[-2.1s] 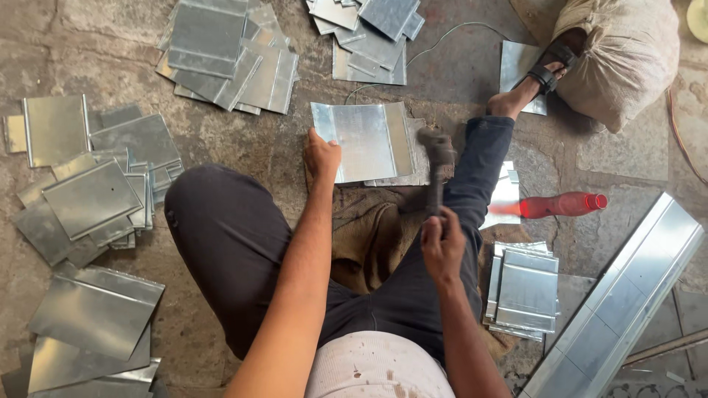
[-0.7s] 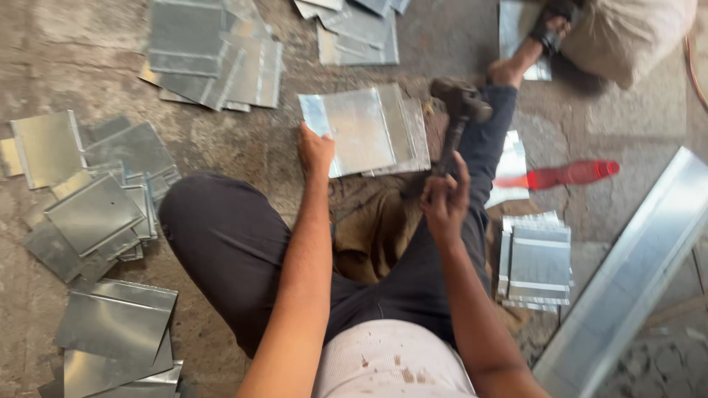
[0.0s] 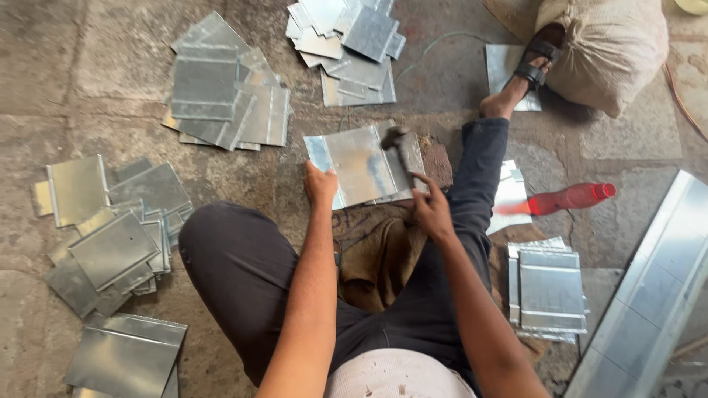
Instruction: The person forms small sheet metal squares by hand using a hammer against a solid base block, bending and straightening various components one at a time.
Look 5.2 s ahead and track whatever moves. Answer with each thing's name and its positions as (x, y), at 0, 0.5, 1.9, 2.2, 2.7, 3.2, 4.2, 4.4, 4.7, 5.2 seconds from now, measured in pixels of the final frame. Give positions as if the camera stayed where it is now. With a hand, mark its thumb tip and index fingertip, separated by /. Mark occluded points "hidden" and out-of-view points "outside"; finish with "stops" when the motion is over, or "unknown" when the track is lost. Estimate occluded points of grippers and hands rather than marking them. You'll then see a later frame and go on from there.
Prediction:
ball-peen hammer: (404, 164) (451, 200) (445, 200) (440, 203) (435, 207) (572, 216) (430, 206) (475, 176) (565, 241) (561, 184)
creased sheet metal square: (354, 165) (386, 125) (372, 166) (372, 167) (373, 160) stops
left hand: (330, 168)/(311, 159) (359, 159)/(363, 142) (366, 209)/(366, 180) (378, 160)/(355, 144) (378, 153)/(368, 132) (379, 153)/(369, 133) (379, 154)/(377, 132) stops
right hand: (415, 193)/(416, 176) (434, 214)/(442, 206) (438, 209)/(435, 207) (433, 211)/(427, 220) (433, 234)/(428, 244) (508, 241)/(485, 238) (441, 233)/(432, 246) (474, 227)/(459, 239) (502, 244)/(479, 230) (508, 230)/(485, 230)

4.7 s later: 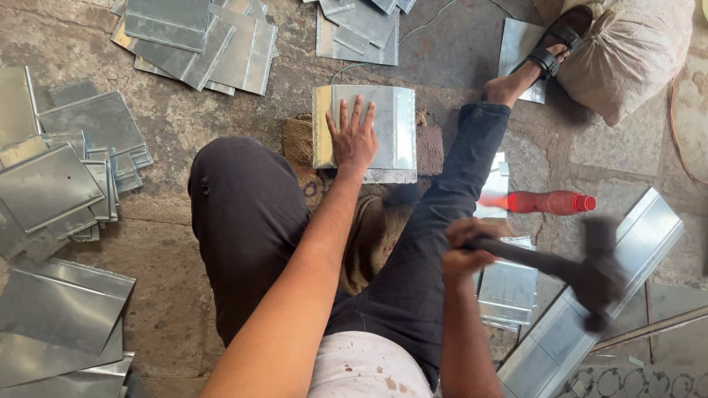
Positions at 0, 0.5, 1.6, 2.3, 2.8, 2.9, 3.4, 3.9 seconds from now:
ball-peen hammer: (548, 263) (559, 205) (410, 179) (514, 180) (452, 174) (465, 189) (546, 187) (421, 179)
left hand: (371, 127)/(373, 101) (372, 128)/(374, 102) (372, 123)/(374, 101) (370, 125)/(374, 103) (372, 125)/(374, 104) (372, 126)/(374, 104) (373, 131)/(374, 104) (370, 144)/(375, 115)
right hand: (484, 255)/(463, 233) (494, 242)/(469, 234) (420, 203)/(415, 214) (483, 234)/(460, 235) (440, 224)/(426, 235) (440, 229)/(426, 239) (516, 247)/(483, 237) (427, 218)/(413, 229)

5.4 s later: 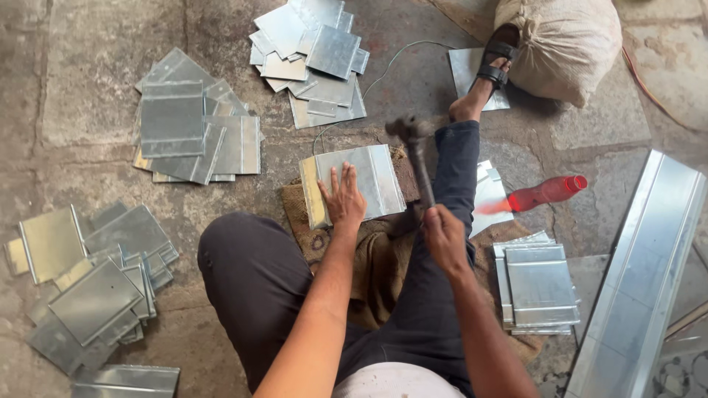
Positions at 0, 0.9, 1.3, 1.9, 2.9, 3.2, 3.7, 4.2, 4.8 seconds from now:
ball-peen hammer: (419, 166) (579, 191) (395, 191) (396, 195) (433, 162) (409, 150) (420, 163) (420, 190) (434, 214)
left hand: (354, 186)/(350, 161) (355, 197)/(347, 174) (357, 198)/(348, 174) (357, 196)/(348, 172) (370, 212)/(349, 169) (373, 206)/(350, 164) (369, 210)/(347, 164) (371, 206)/(346, 163) (366, 203)/(340, 144)
right hand: (433, 211)/(426, 224) (508, 237)/(481, 224) (415, 224)/(410, 234) (417, 216)/(414, 227) (419, 195)/(415, 205) (427, 185)/(424, 197) (428, 208)/(423, 222) (425, 223)/(423, 237) (439, 232)/(423, 237)

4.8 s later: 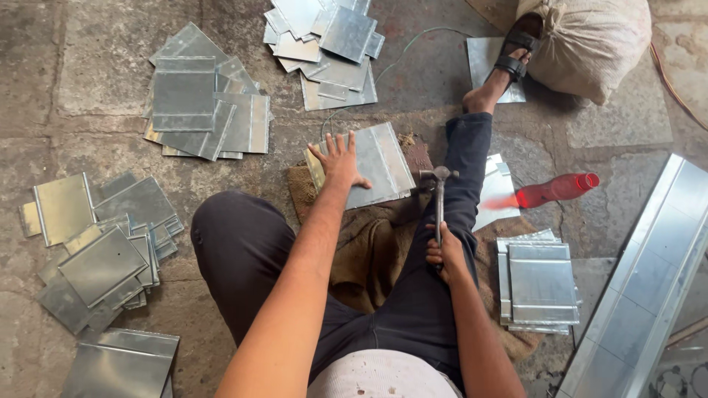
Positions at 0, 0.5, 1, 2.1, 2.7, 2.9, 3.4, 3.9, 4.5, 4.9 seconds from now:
ball-peen hammer: (439, 205) (437, 202) (437, 203) (424, 197) (393, 207) (394, 205) (598, 278) (477, 179) (469, 158) (399, 199)
creased sheet metal square: (361, 167) (334, 171) (358, 170) (345, 161) stops
left hand: (372, 189)/(348, 128) (315, 153)/(281, 150) (348, 198)/(344, 205) (361, 173)/(346, 148) (355, 175)/(318, 144) (337, 170)/(292, 165) (335, 172)/(296, 166) stops
right hand: (443, 223)/(427, 227) (441, 220)/(425, 224) (441, 219)/(424, 223) (420, 234)/(418, 237) (397, 238)/(399, 253) (403, 234)/(401, 248) (511, 274)/(485, 242) (468, 244)/(450, 243) (467, 234)/(450, 232) (413, 224)/(408, 234)

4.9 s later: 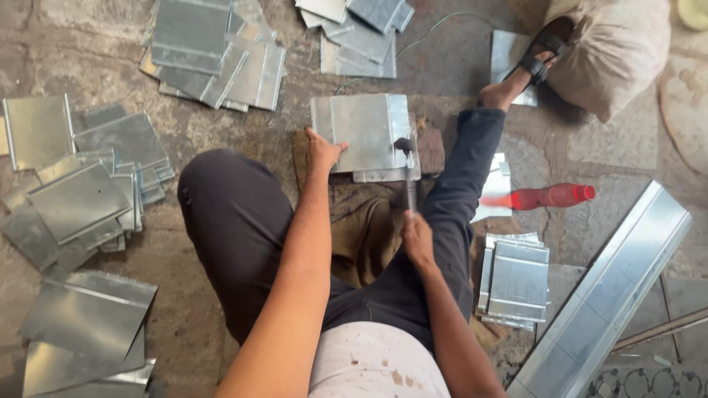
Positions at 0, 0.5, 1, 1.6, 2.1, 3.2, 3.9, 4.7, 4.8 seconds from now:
ball-peen hammer: (409, 179) (526, 206) (525, 156) (557, 142) (440, 144) (450, 164) (441, 157) (408, 143) (416, 133)
creased sheet metal square: (361, 133) (364, 140) (365, 143) (364, 148) (365, 148) (364, 158) stops
left hand: (349, 140)/(310, 126) (348, 148)/(308, 130) (350, 152)/(313, 139) (349, 155)/(312, 138) (348, 155)/(312, 135) (346, 164)/(306, 143) stops
right hand: (420, 206)/(411, 215) (474, 219)/(454, 210) (486, 208)/(465, 203) (508, 210)/(484, 202) (446, 192)/(435, 205) (437, 186)/(426, 194) (436, 181)/(428, 185) (420, 172)/(421, 185) (430, 173)/(423, 189)

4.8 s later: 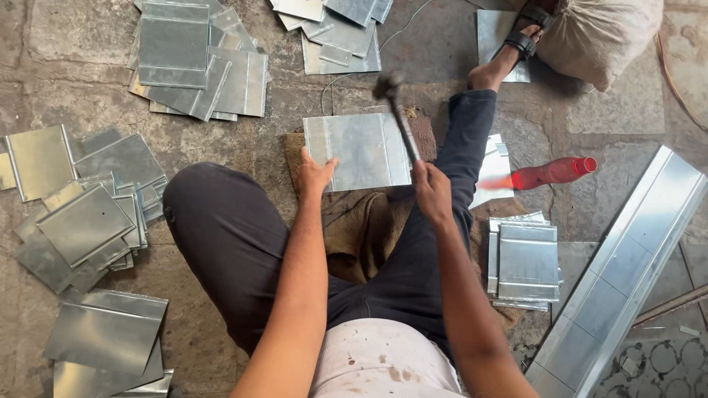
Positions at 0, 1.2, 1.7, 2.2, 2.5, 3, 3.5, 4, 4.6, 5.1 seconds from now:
ball-peen hammer: (402, 124) (399, 166) (407, 178) (425, 179) (395, 172) (398, 172) (389, 165) (403, 164) stops
creased sheet metal square: (357, 151) (345, 134) (345, 133) (343, 133) (335, 126) (331, 128) (209, 50) (191, 69) stops
left hand: (337, 158)/(299, 144) (331, 138)/(303, 143) (328, 139)/(302, 145) (328, 137)/(296, 144) (327, 137)/(299, 143) (287, 143)/(284, 146) (247, 103)/(227, 113) (312, 145)/(299, 144) (317, 168)/(301, 154) (322, 184)/(304, 164)
right hand: (420, 163)/(416, 179) (410, 198)/(406, 213) (414, 210)/(418, 222) (421, 212)/(419, 221) (401, 199)/(400, 217) (384, 205)/(393, 203) (389, 196)/(399, 185) (483, 205)/(490, 202) (467, 282)/(482, 288) (489, 280)/(507, 290)

